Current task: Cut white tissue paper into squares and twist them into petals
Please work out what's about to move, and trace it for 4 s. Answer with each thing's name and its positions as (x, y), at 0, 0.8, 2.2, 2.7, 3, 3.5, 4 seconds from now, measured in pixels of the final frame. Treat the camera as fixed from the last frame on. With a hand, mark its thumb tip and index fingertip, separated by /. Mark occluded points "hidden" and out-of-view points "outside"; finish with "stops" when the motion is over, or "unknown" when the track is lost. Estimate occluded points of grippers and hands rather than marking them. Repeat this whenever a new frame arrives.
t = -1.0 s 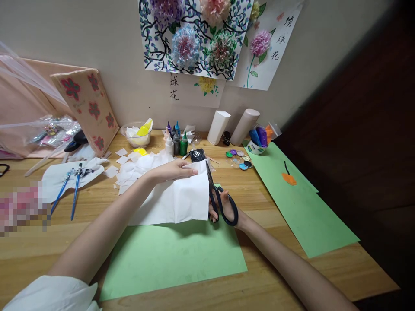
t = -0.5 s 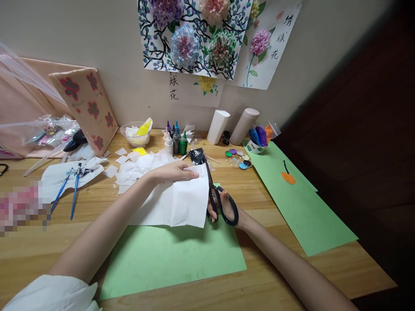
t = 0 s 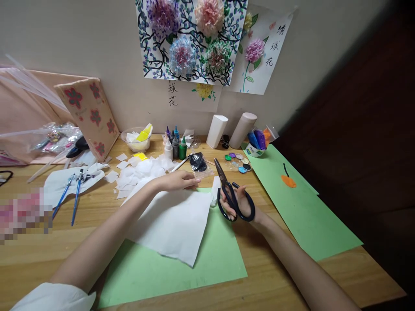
white tissue sheet: (175, 221) (175, 221) (166, 205) (189, 214) (204, 207) (183, 171) hidden
white tissue piece: hidden hidden hidden hidden hidden (247, 214) (236, 215)
left hand: (201, 180)/(193, 189) (148, 132)/(148, 135) (162, 159)/(157, 169) (174, 160)/(165, 169) (181, 154)/(173, 165) (175, 145)/(167, 156) unknown
right hand: (244, 185)/(223, 199) (233, 176)/(223, 192) (185, 228)/(178, 205) (213, 230)/(206, 228) (235, 222)/(224, 220) (253, 211)/(241, 202) (247, 213)/(234, 200)

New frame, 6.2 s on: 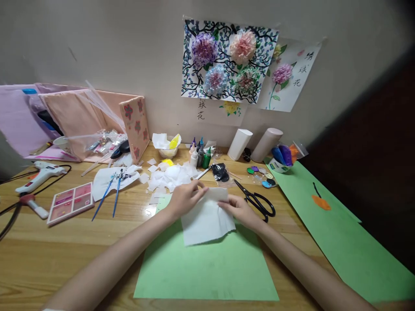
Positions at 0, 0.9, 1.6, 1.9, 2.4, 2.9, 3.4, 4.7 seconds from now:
white tissue sheet: (207, 217) (219, 201) (217, 200) (217, 199) (217, 199) (211, 201) (212, 201) (178, 206)
small yellow packet: (167, 162) (167, 162) (167, 162) (167, 162) (167, 162) (170, 158) (242, 158) (231, 162)
left hand: (206, 190)/(203, 191) (204, 195)/(208, 192) (203, 190)/(205, 190) (201, 188)/(203, 190) (190, 176)/(195, 178) (173, 162)/(166, 156) (235, 162)/(240, 154) (190, 233)/(188, 234)
right hand: (218, 204)/(215, 205) (235, 194)/(233, 194) (235, 196)/(234, 197) (237, 198)/(238, 202) (233, 197)/(233, 201) (227, 201)/(228, 202) (225, 203)/(226, 202) (195, 192)/(192, 194)

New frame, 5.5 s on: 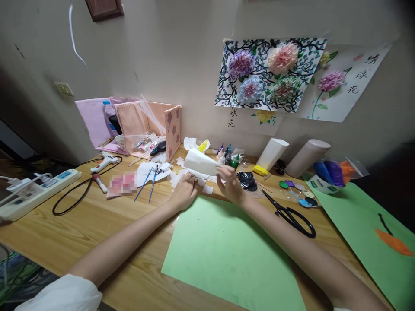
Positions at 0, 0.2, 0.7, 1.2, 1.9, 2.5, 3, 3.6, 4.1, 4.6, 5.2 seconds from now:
white tissue sheet: (201, 163) (196, 162) (219, 187) (226, 199) (228, 205) (216, 214) stops
pile of white tissue squares: (185, 176) (183, 178) (198, 170) stops
left hand: (198, 188)/(199, 181) (205, 190)/(207, 184) (224, 186)/(222, 187) (221, 184)/(225, 191) (227, 191)/(227, 197) (226, 204)/(229, 204) (224, 188)/(228, 202) (226, 193)/(225, 199) (225, 193)/(223, 201) (227, 194)/(221, 203) (228, 205)/(229, 202)
right hand: (220, 175)/(215, 169) (213, 174)/(211, 163) (237, 190)/(238, 189) (233, 191)/(232, 198) (229, 197)/(227, 201) (232, 198)/(232, 192) (229, 202)/(230, 202) (229, 199)/(231, 206) (229, 200)/(231, 206) (228, 200)/(228, 210) (229, 197)/(234, 209)

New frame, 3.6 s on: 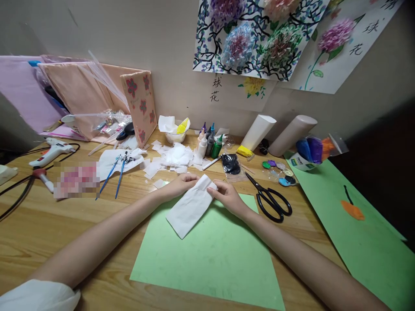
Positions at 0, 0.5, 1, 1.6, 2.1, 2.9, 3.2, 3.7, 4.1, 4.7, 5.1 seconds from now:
white tissue sheet: (192, 206) (193, 207) (191, 210) (192, 207) (192, 206) (197, 190) (197, 191) (201, 197) (200, 188) (202, 174) (197, 168)
left hand: (204, 183)/(204, 188) (204, 182)/(202, 190) (205, 184)/(199, 193) (206, 196)/(208, 191) (206, 194)/(210, 189) (203, 178)/(202, 182) (202, 178)/(200, 183) (207, 185)/(200, 194) (203, 179)/(194, 188) (207, 186)/(204, 186) (202, 176)/(200, 183)
right hand: (208, 189)/(211, 195) (208, 190)/(211, 196) (207, 190)/(207, 200) (208, 187)/(213, 198) (208, 187)/(213, 198) (205, 193)/(206, 192) (206, 188)/(206, 196) (219, 175)/(217, 188) (207, 188)/(208, 193) (206, 188)/(207, 192) (231, 183)/(229, 190)

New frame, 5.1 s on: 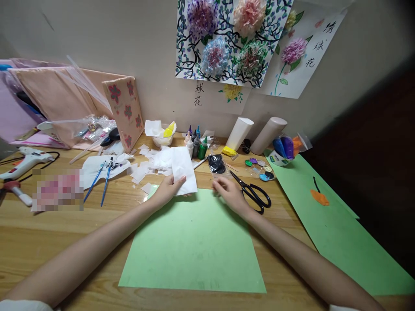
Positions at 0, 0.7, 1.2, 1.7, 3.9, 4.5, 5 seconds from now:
black scissors: (250, 190) (233, 198) (202, 198) (204, 201) (215, 189) (239, 181) (228, 188)
white tissue sheet: (184, 170) (170, 164) (168, 163) (171, 164) (179, 174) (197, 181) (191, 178)
left hand: (188, 178)/(187, 184) (173, 167)/(176, 168) (167, 165)/(174, 163) (169, 165)/(176, 165) (185, 172)/(180, 182) (182, 168)/(200, 172) (187, 173)/(199, 173)
right hand: (216, 182)/(215, 188) (233, 206)/(234, 202) (217, 180)/(195, 208) (217, 183)/(198, 218) (197, 190)/(206, 191) (216, 178)/(222, 183) (208, 186)/(214, 189)

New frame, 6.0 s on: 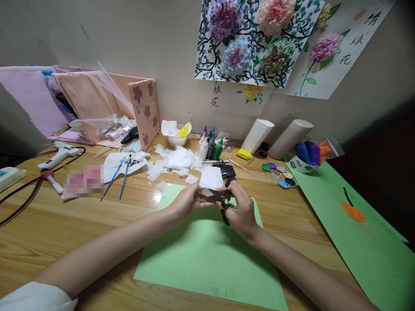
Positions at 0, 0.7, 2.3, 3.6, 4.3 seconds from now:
black scissors: (222, 197) (214, 205) (213, 208) (220, 199) (220, 197)
white tissue sheet: (211, 179) (209, 182) (177, 163) (187, 165) (190, 168)
left hand: (206, 188)/(215, 190) (203, 181)/(212, 191) (176, 160)/(177, 167) (182, 163)/(185, 158) (187, 166)/(191, 169)
right hand: (222, 198)/(218, 194) (220, 201)/(213, 200) (227, 189)/(202, 222) (233, 182)/(218, 208) (230, 182)/(221, 206)

